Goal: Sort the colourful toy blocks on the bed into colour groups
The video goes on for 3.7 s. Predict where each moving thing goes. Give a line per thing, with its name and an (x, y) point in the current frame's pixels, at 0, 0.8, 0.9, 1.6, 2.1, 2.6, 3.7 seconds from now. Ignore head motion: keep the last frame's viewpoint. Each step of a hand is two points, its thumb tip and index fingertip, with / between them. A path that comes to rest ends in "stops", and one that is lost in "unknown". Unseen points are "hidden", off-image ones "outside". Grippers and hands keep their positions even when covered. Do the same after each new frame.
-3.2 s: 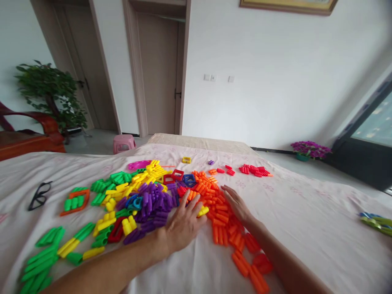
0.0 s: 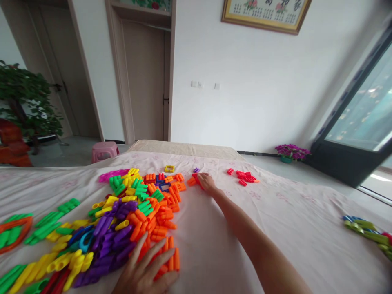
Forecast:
orange square frame block: (12, 234) (12, 234) (12, 234) (12, 234) (12, 234) (12, 234) (72, 206)
bunch of red blocks: (245, 176) (233, 172) stops
small bunch of red and orange blocks: (195, 180) (183, 203) (183, 203) hidden hidden hidden hidden
left hand: (171, 282)/(177, 273) (158, 274)/(172, 269) (158, 275)/(171, 271) (33, 230)/(51, 219) outside outside (61, 197)/(60, 199)
right hand: (197, 177)/(195, 178) (223, 181)/(223, 177) (211, 185)/(209, 181) (191, 197)/(189, 195) (191, 198)/(190, 195) (192, 198)/(189, 195) (192, 195)/(189, 191)

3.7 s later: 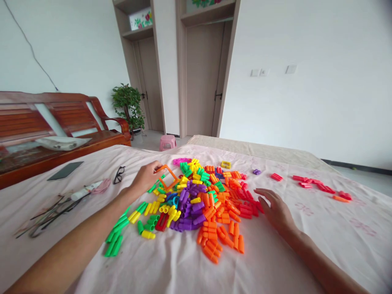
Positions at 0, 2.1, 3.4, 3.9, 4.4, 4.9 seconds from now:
orange square frame block: (167, 177) (297, 179) (260, 177) (304, 185) (236, 198) hidden
bunch of red blocks: (315, 185) (315, 185) (259, 184) (247, 201) hidden hidden
right hand: (258, 196)/(253, 192) (310, 184)/(306, 183) (265, 178)/(261, 177) (309, 191)/(306, 189) (243, 202)/(245, 205) (241, 202)/(239, 197)

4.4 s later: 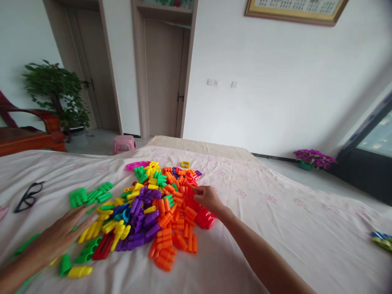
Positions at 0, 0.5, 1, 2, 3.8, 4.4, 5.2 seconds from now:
pile of colourful toy blocks: (157, 208) (163, 208) (176, 210) (173, 213) (171, 207) (165, 198) (160, 200)
bunch of long green blocks: (26, 247) (26, 247) (26, 247) (139, 235) (128, 234) stops
right hand: (197, 198)/(199, 201) (197, 199)/(195, 194) (197, 193)/(197, 193) (199, 193)/(198, 193) (188, 179)/(184, 188) (203, 187)/(198, 187) (199, 180)/(194, 183)

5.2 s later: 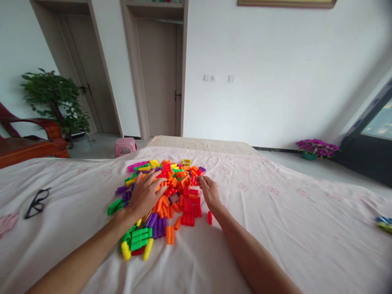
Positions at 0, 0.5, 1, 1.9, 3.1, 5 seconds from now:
pile of colourful toy blocks: (162, 198) (159, 197) (157, 197) (158, 198) (158, 203) (155, 203)
left hand: (164, 188)/(166, 183) (162, 203)/(170, 192) (122, 177)/(123, 173) (141, 186)/(144, 180) unknown
right hand: (200, 177)/(195, 181) (189, 187)/(186, 184) (210, 186)/(208, 176) (183, 196)/(182, 184) (190, 184)/(189, 178) (219, 181)/(218, 177)

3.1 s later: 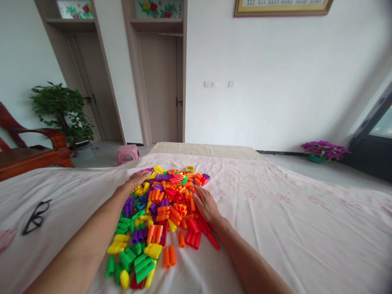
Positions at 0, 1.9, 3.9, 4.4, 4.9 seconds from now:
orange ridged block: hidden (225, 187) (249, 184) stops
right hand: (194, 193)/(193, 187) (225, 189)/(223, 184) (256, 190)/(252, 183) (236, 184)/(232, 179) (206, 219)/(204, 209)

